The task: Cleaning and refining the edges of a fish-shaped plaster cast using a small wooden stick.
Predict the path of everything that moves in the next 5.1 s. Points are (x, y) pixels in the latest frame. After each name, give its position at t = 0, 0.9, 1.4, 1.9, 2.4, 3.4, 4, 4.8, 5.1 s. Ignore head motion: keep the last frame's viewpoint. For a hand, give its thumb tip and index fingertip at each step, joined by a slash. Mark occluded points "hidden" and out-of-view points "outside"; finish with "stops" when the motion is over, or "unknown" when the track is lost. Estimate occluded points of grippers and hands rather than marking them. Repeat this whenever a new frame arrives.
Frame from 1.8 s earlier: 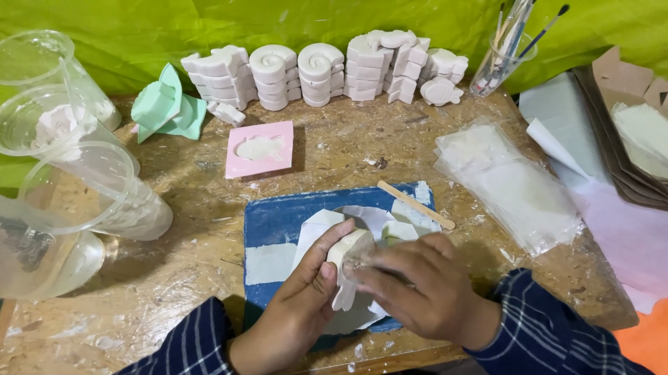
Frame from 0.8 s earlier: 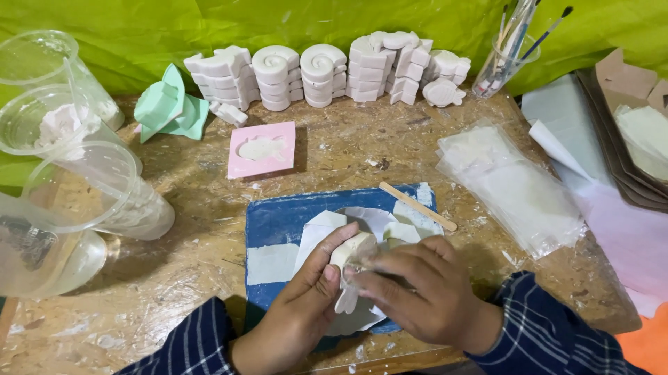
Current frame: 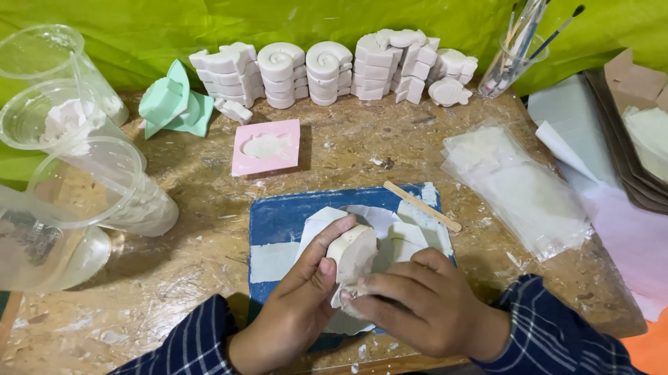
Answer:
fish-shaped plaster cast: (351, 261) (344, 256) (342, 255) (341, 255) (337, 250) (335, 249) (338, 251) (345, 257) (345, 259)
small white utility knife: (356, 292) (357, 279) (358, 273) (361, 271) (362, 271) (372, 262) (381, 251) (384, 242) (381, 255)
left hand: (329, 261)/(353, 220) (325, 256)/(344, 215) (322, 256)/(341, 215) (320, 254)/(343, 215) (313, 251)/(336, 208) (306, 248)/(333, 206) (312, 249)/(337, 209) (321, 254)/(348, 214) (322, 258)/(349, 217)
right hand: (366, 308)/(352, 298) (362, 294)/(352, 283) (365, 292)/(352, 276) (366, 288)/(352, 274) (365, 285)/(353, 273) (374, 281)/(362, 268) (374, 264)/(366, 251) (374, 260)/(373, 248) (372, 271)/(367, 257)

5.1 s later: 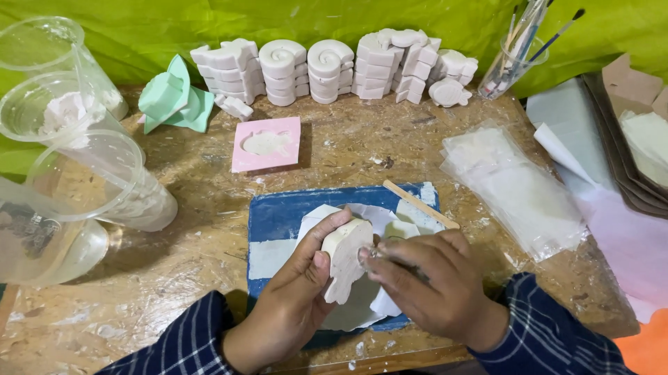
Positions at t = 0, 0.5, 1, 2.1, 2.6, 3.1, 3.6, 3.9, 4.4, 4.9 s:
fish-shaped plaster cast: (345, 256) (347, 255) (347, 258) (352, 264) (353, 264) (351, 260) (344, 251) (337, 237) (341, 249) (342, 244)
wooden popsicle stick: (421, 205) (421, 205) (421, 205) (421, 205) (421, 205) (421, 205) (421, 205) (421, 205) (421, 205) (417, 176)
small white utility knife: (381, 253) (377, 241) (372, 258) (383, 254) (381, 263) (363, 285) (366, 290) (429, 223) hidden hidden
left hand: (323, 255)/(350, 215) (324, 254)/(351, 213) (328, 258)/(353, 217) (337, 261)/(359, 223) (337, 260)/(361, 221) (331, 261)/(355, 220) (325, 250)/(346, 209) (313, 238)/(335, 193) (351, 277)/(351, 206) (351, 268)/(352, 208)
right hand: (372, 268)/(368, 255) (379, 259)/(372, 244) (364, 271)/(364, 262) (368, 267)/(363, 252) (365, 273)/(360, 259) (363, 291)/(346, 281) (357, 290)/(349, 275) (425, 219)/(414, 200) (410, 195)/(407, 172) (422, 183)/(428, 181)

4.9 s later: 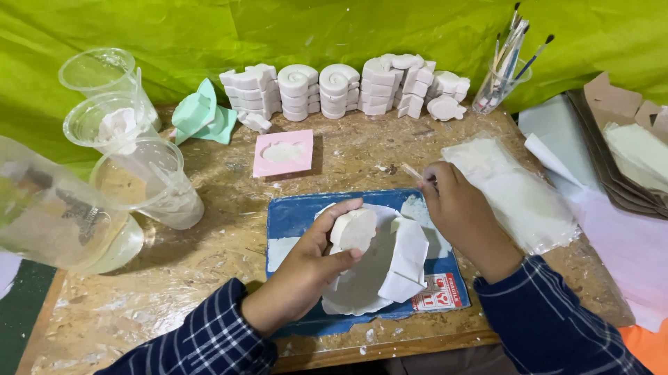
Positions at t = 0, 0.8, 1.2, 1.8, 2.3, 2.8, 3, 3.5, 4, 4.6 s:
fish-shaped plaster cast: (353, 233) (331, 222) (349, 228) (345, 222) (341, 215) (338, 215) (339, 217) stops
wooden popsicle stick: (416, 175) (413, 232) (411, 186) (369, 198) (355, 216) (357, 213) (362, 206) (361, 211) (380, 194) (366, 201)
folded white paper tray: (374, 261) (360, 243) stops
left hand: (361, 251)/(360, 204) (341, 238)/(338, 196) (358, 248)/(357, 199) (355, 241)/(342, 188) (352, 237)/(341, 187) (353, 242)/(337, 184) (355, 245)/(336, 185) (355, 246)/(338, 186) stops
right hand: (422, 184)/(428, 183) (431, 220)/(398, 228) (423, 205)/(412, 178) (395, 223)/(386, 206) (385, 250)/(376, 223) (378, 248)/(376, 220) (384, 234)/(379, 210) (383, 241)/(376, 222) (397, 223)/(397, 201) (392, 230)/(385, 209)

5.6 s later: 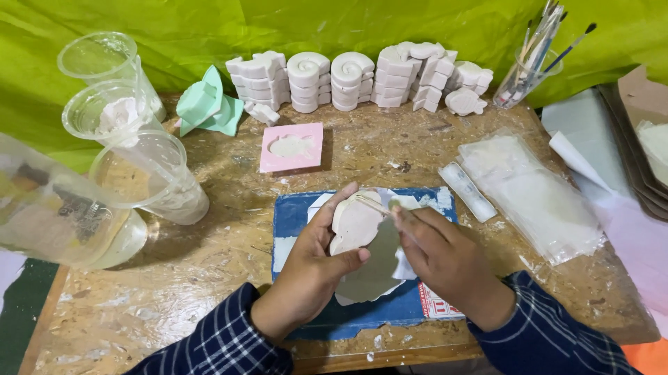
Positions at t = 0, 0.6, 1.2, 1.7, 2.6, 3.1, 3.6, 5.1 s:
wooden popsicle stick: (379, 207) (376, 209) (375, 217) (369, 228) (371, 235) (368, 236) (365, 237) (375, 221)
left hand: (371, 254)/(356, 185) (371, 251)/(356, 187) (366, 250)/(353, 184) (322, 211)/(343, 188) stops
right hand: (402, 235)/(395, 211) (396, 235)/(393, 219) (397, 238)/(394, 219) (389, 249)/(385, 228) (389, 251)/(392, 233) (389, 255)/(385, 237) (389, 256)/(385, 234) (393, 249)/(392, 226)

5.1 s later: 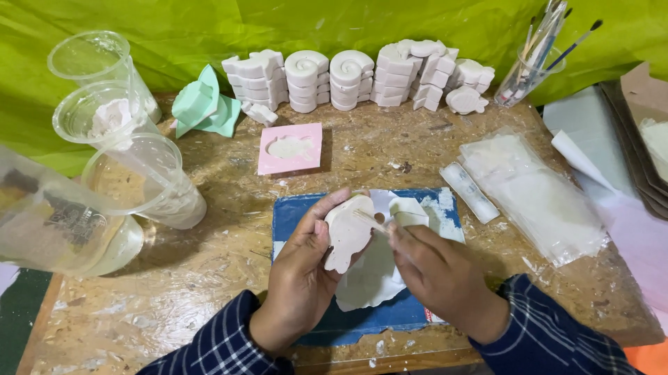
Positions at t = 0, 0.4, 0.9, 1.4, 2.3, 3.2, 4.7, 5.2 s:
wooden popsicle stick: (377, 225) (374, 254) (371, 232) (356, 254) (344, 266) (384, 219) (374, 220) (366, 235)
right hand: (395, 253)/(394, 231) (390, 270)/(387, 245) (389, 257)/(385, 237) (381, 266)/(372, 244) (374, 281)/(359, 260) (405, 238)/(397, 215) (401, 238)/(386, 218) (391, 252)/(379, 234)

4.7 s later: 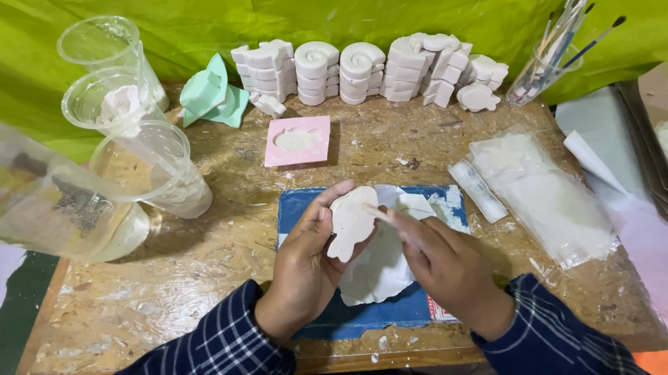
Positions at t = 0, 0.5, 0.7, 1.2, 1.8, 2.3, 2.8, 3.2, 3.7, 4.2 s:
wooden popsicle stick: (382, 216) (374, 230) (364, 238) (388, 206) (388, 209) (361, 244) (368, 234) (350, 257) (365, 237) (357, 242)
right hand: (409, 235)/(394, 214) (398, 248)/(387, 229) (392, 256)/(377, 238) (412, 227)/(404, 205) (413, 228)/(401, 208) (393, 259)/(376, 240) (399, 256)/(382, 234) (386, 266)/(368, 251) (391, 255)/(380, 236) (388, 259)/(375, 240)

